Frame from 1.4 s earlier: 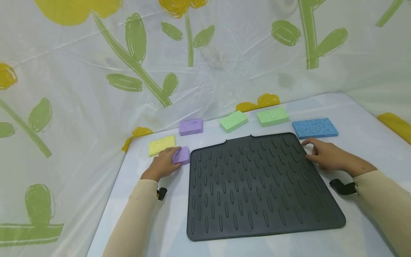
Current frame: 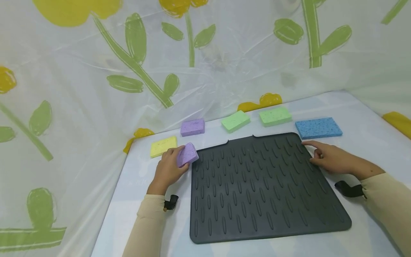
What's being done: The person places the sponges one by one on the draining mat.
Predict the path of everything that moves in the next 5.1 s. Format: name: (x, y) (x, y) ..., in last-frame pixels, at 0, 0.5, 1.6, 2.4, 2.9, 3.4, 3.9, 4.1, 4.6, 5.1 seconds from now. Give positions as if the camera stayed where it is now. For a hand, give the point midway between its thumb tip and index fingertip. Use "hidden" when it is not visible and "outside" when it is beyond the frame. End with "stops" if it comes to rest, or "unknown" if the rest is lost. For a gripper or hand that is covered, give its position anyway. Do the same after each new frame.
purple sponge: (186, 155) (197, 153) (208, 157) stops
left hand: (185, 156) (196, 154) (206, 158) (206, 162) (206, 162) (204, 157) (197, 154) (192, 151) (182, 147) (174, 145)

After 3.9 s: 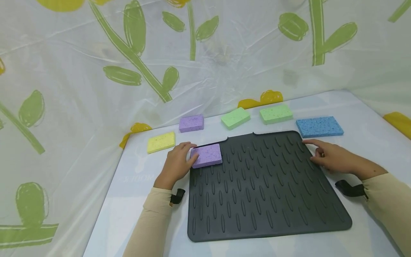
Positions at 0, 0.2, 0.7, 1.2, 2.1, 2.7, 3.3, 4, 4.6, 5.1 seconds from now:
yellow sponge: (161, 142) (161, 142) (161, 142) (161, 142) (162, 141) (165, 144) (167, 148) (168, 152) stops
left hand: (196, 151) (191, 148) (180, 144) (173, 141) (169, 143) (165, 147) (166, 152) stops

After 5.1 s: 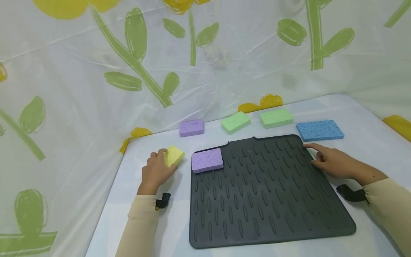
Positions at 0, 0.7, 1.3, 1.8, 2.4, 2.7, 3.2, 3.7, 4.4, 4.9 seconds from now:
yellow sponge: (171, 157) (187, 153) (206, 160) (216, 173) (221, 187) stops
left hand: (168, 158) (185, 155) (204, 163) (214, 178) (221, 192) (221, 192) (221, 185) (198, 161) (186, 145) (189, 132)

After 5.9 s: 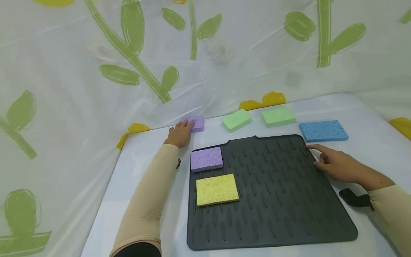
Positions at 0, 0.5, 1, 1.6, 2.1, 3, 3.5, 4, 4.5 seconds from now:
purple sponge: (193, 125) (192, 129) (189, 134) (187, 137) (187, 135) (205, 139) (221, 142) (236, 144) (247, 147)
left hand: (190, 127) (188, 131) (185, 137) (183, 140) (183, 139) (201, 144) (217, 147) (232, 150) (243, 152)

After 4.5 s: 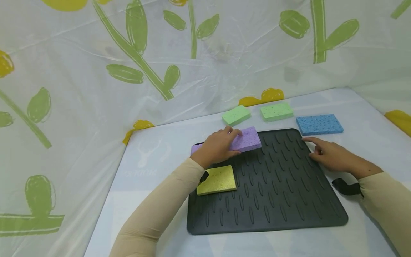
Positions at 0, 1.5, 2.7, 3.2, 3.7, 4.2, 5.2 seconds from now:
left hand: (240, 145) (233, 151) (188, 155) (191, 161) stops
right hand: (305, 147) (305, 148) (304, 147) (312, 131) (313, 125) (313, 128) (315, 129)

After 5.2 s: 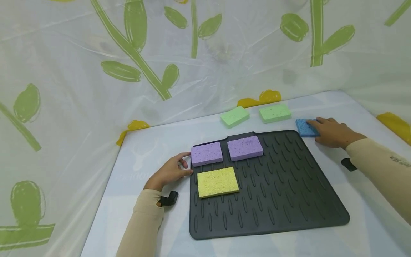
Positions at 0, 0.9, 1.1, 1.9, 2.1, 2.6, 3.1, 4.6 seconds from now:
blue sponge: (313, 127) (315, 130) (316, 129) (307, 132) (301, 134) (289, 139) (283, 141) (284, 143)
right hand: (314, 130) (317, 132) (317, 131) (304, 133) (299, 135) (287, 139) (281, 142) (281, 120)

